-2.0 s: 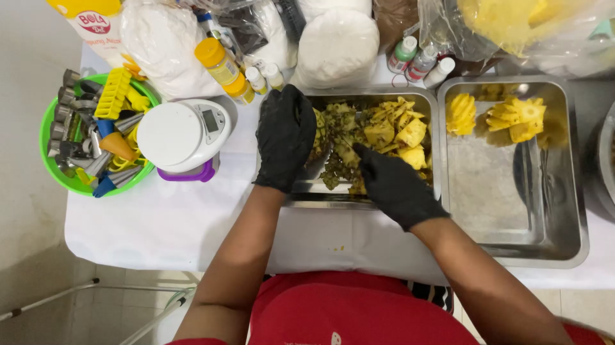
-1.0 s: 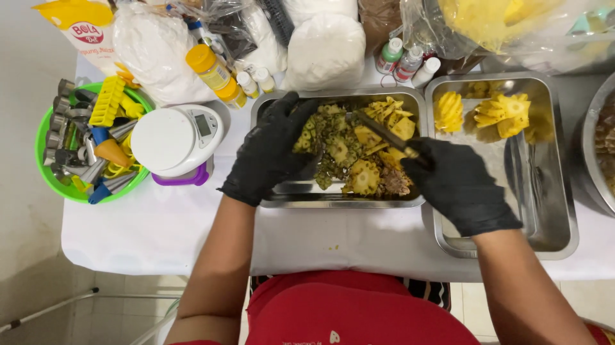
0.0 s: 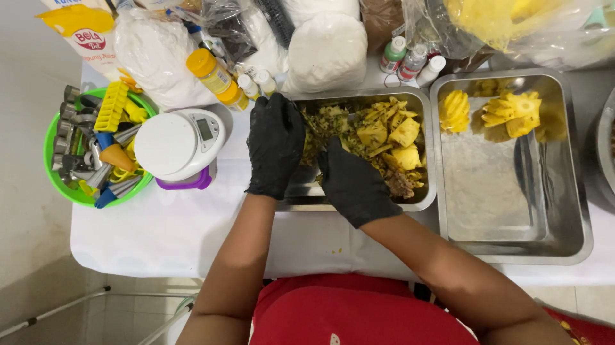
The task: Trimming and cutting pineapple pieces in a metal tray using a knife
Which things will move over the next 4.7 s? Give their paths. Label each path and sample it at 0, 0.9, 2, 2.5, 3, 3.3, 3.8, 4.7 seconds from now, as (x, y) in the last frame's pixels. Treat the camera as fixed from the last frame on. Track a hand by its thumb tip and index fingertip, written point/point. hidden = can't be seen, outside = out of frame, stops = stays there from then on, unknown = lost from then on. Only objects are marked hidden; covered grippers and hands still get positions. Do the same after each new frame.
partly peeled pineapple: (307, 142) (311, 144) (309, 142) (304, 138) (281, 140) (300, 148) (307, 140) (312, 142)
knife with brass bolster: (319, 140) (325, 144) (325, 139) (359, 138) (403, 148) (405, 145) (350, 145) (320, 131)
left hand: (292, 108)/(275, 91) (292, 108)/(275, 91) (292, 106)/(276, 90) (295, 103)/(288, 83) (348, 154)/(366, 114) (307, 168)/(316, 109) (297, 116)/(281, 90) (296, 109)/(278, 89)
right hand: (321, 166)/(330, 133) (335, 173)/(340, 143) (330, 165)/(340, 133) (368, 170)/(374, 134) (417, 164)/(424, 158) (417, 163)/(426, 160) (345, 161)/(359, 141) (318, 158)/(334, 132)

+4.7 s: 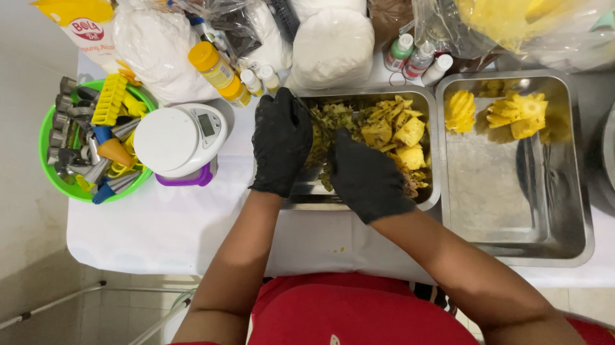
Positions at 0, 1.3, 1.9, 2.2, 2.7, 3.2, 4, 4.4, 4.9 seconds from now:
partly peeled pineapple: (316, 140) (317, 140) (317, 140) (316, 139) (317, 140) (308, 133) (313, 143) (302, 131) (313, 144)
knife with brass bolster: (325, 129) (336, 136) (332, 134) (339, 143) (332, 135) (388, 140) (420, 131) (352, 156) (330, 147)
left hand: (300, 107)/(282, 86) (306, 106)/(291, 87) (305, 104)/(293, 91) (303, 103)/(288, 88) (305, 103)/(287, 86) (326, 117)/(322, 78) (326, 164)/(325, 109) (316, 130)/(295, 97) (298, 109)/(280, 92)
right hand: (322, 156)/(339, 131) (343, 171)/(346, 138) (336, 159)/(338, 132) (343, 176)/(342, 150) (352, 171)/(356, 141) (397, 160)/(405, 141) (432, 155)/(440, 154) (357, 177)/(364, 148) (334, 169)/(342, 147)

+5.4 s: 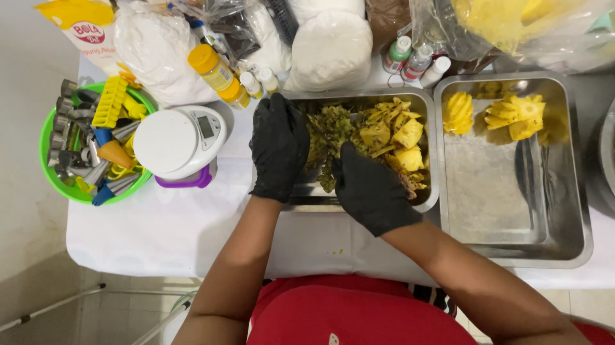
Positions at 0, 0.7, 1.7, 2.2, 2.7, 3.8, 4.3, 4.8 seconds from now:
partly peeled pineapple: (311, 142) (312, 140) (302, 143) (284, 142) (306, 142) (312, 137) stops
knife with brass bolster: (330, 147) (327, 137) (360, 140) (401, 149) (358, 155) (336, 157) (333, 152) (344, 146)
left hand: (295, 112)/(276, 93) (290, 111)/(275, 95) (290, 103)/(286, 81) (356, 153)/(362, 116) (317, 168)/(308, 103) (295, 111)/(277, 91) (295, 108)/(277, 90) (296, 113)/(276, 94)
right hand: (340, 177)/(345, 144) (332, 159)/(339, 125) (364, 157)/(372, 134) (416, 165)/(417, 139) (360, 168)/(369, 141) (340, 176)/(346, 149) (337, 176)/(339, 146) (344, 170)/(353, 139)

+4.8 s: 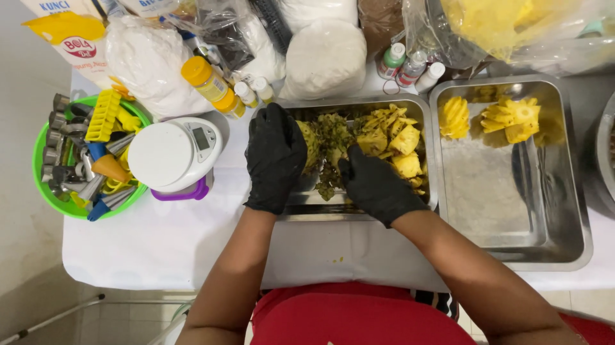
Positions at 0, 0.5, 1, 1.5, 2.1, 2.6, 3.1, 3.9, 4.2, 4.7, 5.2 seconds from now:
partly peeled pineapple: (308, 145) (284, 147) (284, 147) (292, 150) (301, 155) (307, 158) stops
knife with brass bolster: (341, 151) (374, 142) (407, 152) (415, 149) (350, 162) (339, 166) (322, 157) (318, 150) (324, 156) stops
left hand: (292, 120)/(271, 102) (343, 143)/(348, 122) (356, 159)/(376, 127) (338, 141)/(327, 109) (321, 172)/(304, 123) (294, 120)/(288, 127) stops
right hand: (342, 176)/(351, 145) (371, 170)/(379, 140) (412, 172)/(420, 154) (425, 172)/(438, 167) (352, 178)/(361, 166) (344, 180)/(349, 163) (325, 180)/(337, 156) (317, 170)/(327, 143) (329, 176)/(334, 149) (323, 178)/(332, 154) (332, 177)/(336, 151)

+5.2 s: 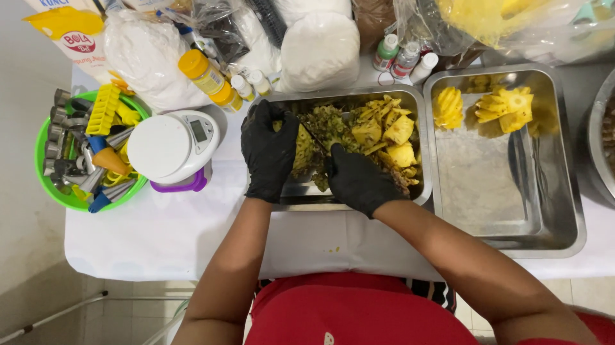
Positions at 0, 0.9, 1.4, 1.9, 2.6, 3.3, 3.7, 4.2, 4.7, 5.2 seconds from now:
partly peeled pineapple: (302, 147) (285, 145) (276, 144) (299, 142) (306, 142) stops
knife with brass bolster: (321, 146) (363, 134) (408, 145) (382, 135) (325, 152) (326, 146) stops
left hand: (288, 109)/(283, 113) (318, 131)/(314, 101) (341, 155)/(362, 107) (314, 162)/(306, 107) (289, 107)/(275, 91) (294, 110)/(276, 92) (296, 108)/(280, 93) (294, 109)/(276, 90) stops
right hand: (327, 168)/(331, 143) (382, 165)/(383, 124) (425, 163)/(435, 158) (395, 162)/(400, 143) (331, 170)/(338, 140) (328, 160)/(337, 137) (319, 158)/(327, 141) (324, 167)/(328, 131) (327, 159)/(330, 144) (328, 155)/(336, 144)

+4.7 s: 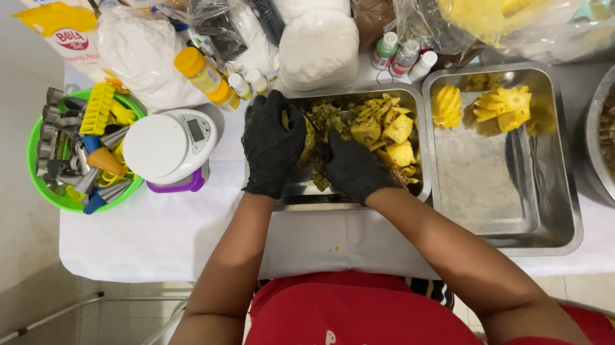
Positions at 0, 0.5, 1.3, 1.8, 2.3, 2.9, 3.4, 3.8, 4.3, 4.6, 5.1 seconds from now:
partly peeled pineapple: (307, 138) (306, 138) (279, 140) (304, 143) (298, 131) (294, 129) (302, 135) stops
knife with brass bolster: (323, 142) (324, 146) (389, 143) (394, 143) (340, 152) (323, 149) (319, 148) (314, 142) stops
left hand: (293, 109)/(274, 90) (294, 108)/(273, 89) (353, 150)/(367, 114) (305, 166)/(312, 110) (308, 140)/(284, 98) (304, 137)/(279, 99) (297, 125)/(279, 92) (298, 121)/(281, 93) (295, 121)/(277, 95) stops
right hand: (326, 159)/(329, 144) (327, 156)/(335, 144) (394, 159)/(400, 127) (407, 164)/(416, 148) (342, 166)/(355, 144) (329, 169)/(342, 144) (324, 181)/(332, 145) (312, 168)/(333, 133) (315, 164)/(330, 133) (325, 157)/(336, 132) (316, 155)/(328, 130)

